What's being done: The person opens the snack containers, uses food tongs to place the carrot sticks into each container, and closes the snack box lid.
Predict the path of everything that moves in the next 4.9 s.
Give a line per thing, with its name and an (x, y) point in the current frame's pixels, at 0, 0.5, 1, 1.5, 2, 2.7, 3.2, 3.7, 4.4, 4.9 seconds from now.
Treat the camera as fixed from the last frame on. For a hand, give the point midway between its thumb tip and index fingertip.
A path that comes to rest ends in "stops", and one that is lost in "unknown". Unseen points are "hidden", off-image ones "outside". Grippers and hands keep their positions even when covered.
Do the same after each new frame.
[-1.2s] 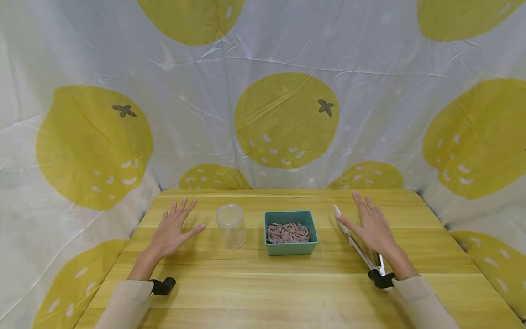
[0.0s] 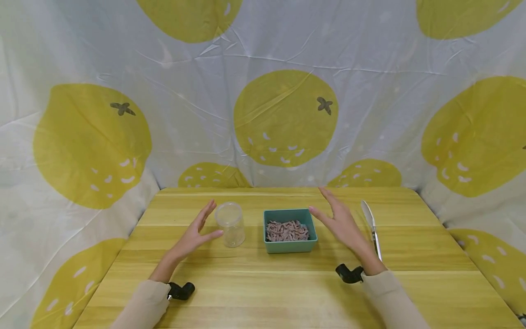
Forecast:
clear plastic jar: (232, 228) (232, 228) (232, 228) (231, 229) (232, 227) (243, 232) (255, 238) (262, 245) (266, 254) (266, 260)
round clear plastic lid: (228, 214) (228, 214) (228, 214) (230, 214) (231, 211) (246, 213) (260, 220) (270, 229) (274, 235) (274, 239)
left hand: (210, 216) (218, 217) (225, 220) (227, 219) (229, 216) (243, 220) (254, 228) (263, 237) (267, 246) (267, 253)
right hand: (310, 197) (299, 201) (289, 204) (284, 203) (281, 203) (277, 207) (270, 217) (264, 228) (265, 237) (265, 242)

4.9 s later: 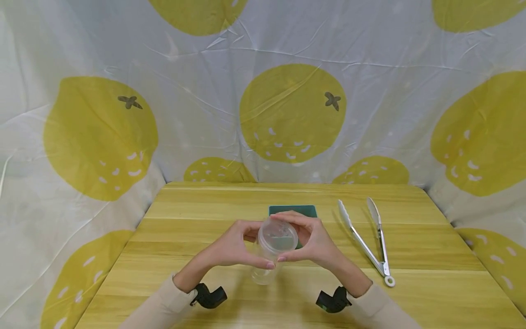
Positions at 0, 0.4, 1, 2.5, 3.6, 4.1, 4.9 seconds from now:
clear plastic jar: (270, 255) (269, 253) (267, 246) stops
round clear plastic lid: (279, 235) (278, 233) (276, 228) (274, 228) (273, 226) (275, 226) (277, 228)
left hand: (271, 248) (271, 245) (269, 239) stops
right hand: (269, 238) (273, 234) (270, 229) (270, 227) (272, 226) (269, 226) (275, 228)

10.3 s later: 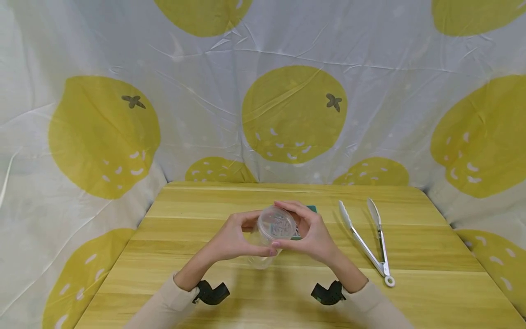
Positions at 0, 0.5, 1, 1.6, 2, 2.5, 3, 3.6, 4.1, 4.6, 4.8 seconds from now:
clear plastic jar: (267, 241) (268, 243) (267, 241) (268, 246) (268, 245) (269, 244) (266, 241) (255, 234) (247, 228) (244, 224) (244, 225)
round clear plastic lid: (277, 224) (278, 226) (278, 224) (278, 228) (279, 227) (280, 226) (285, 223) (288, 230) (287, 241) (278, 260) (275, 266)
left hand: (270, 232) (271, 235) (270, 233) (271, 239) (271, 239) (271, 237) (269, 234) (256, 226) (247, 218) (244, 215) (243, 215)
right hand: (269, 223) (269, 226) (268, 224) (267, 228) (268, 228) (270, 227) (274, 224) (277, 231) (276, 242) (267, 262) (264, 268)

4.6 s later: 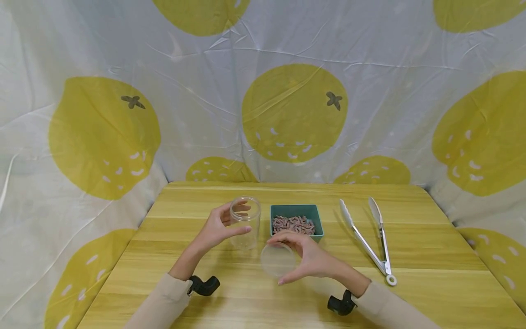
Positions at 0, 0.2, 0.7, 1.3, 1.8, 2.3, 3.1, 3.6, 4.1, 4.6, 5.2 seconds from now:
round clear plastic lid: (279, 260) (275, 266) (270, 277) (271, 276) (272, 278) stops
right hand: (268, 262) (265, 268) (260, 281) (262, 281) (262, 284) (261, 286) (262, 286) (261, 286) (258, 280) (264, 263) (296, 230)

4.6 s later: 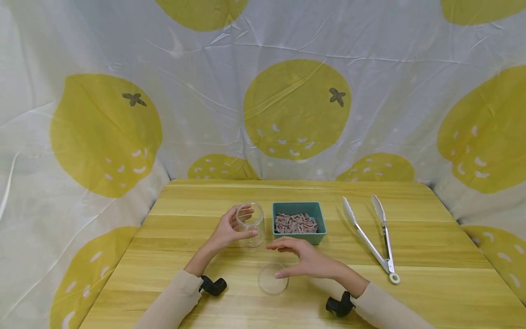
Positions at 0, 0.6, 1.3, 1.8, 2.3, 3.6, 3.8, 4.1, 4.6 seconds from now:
right hand: (266, 261) (298, 229) (343, 209) (369, 209) (374, 216) (370, 230) (368, 230) (368, 230) (368, 221)

